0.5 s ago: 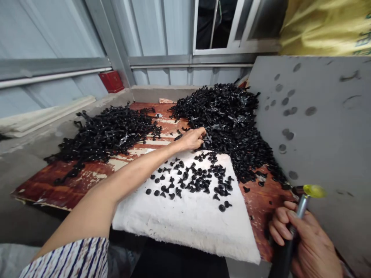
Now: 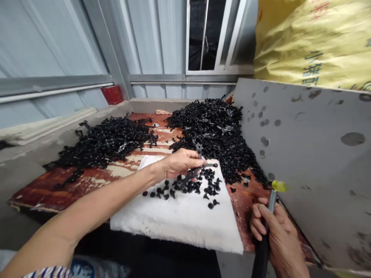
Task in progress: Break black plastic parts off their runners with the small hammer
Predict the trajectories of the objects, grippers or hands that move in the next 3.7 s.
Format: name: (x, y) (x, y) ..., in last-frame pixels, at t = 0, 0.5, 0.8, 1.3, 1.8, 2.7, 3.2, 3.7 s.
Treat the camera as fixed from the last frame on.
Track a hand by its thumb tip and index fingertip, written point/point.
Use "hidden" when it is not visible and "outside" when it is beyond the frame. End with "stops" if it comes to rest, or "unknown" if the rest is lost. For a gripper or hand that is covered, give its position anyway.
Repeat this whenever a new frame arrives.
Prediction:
small hammer with yellow tip: (267, 224) (229, 273) outside outside outside (185, 262) (187, 258) (187, 261)
black plastic runner with parts: (197, 164) (189, 252) (175, 277) (188, 231) (171, 257) (134, 222) (128, 213) (129, 214)
left hand: (211, 164)/(204, 164) (212, 247)/(198, 236) (202, 273)/(197, 257) (182, 244)/(191, 229) (179, 243)/(177, 256) (144, 205)/(139, 220) (140, 195)/(132, 206) (141, 195)/(133, 206)
right hand: (256, 202)/(260, 202) (213, 254)/(214, 242) (193, 269)/(195, 258) (206, 235)/(212, 240) (191, 242)/(195, 230) (180, 235)/(181, 226) (181, 236)/(182, 229) (182, 240)/(181, 233)

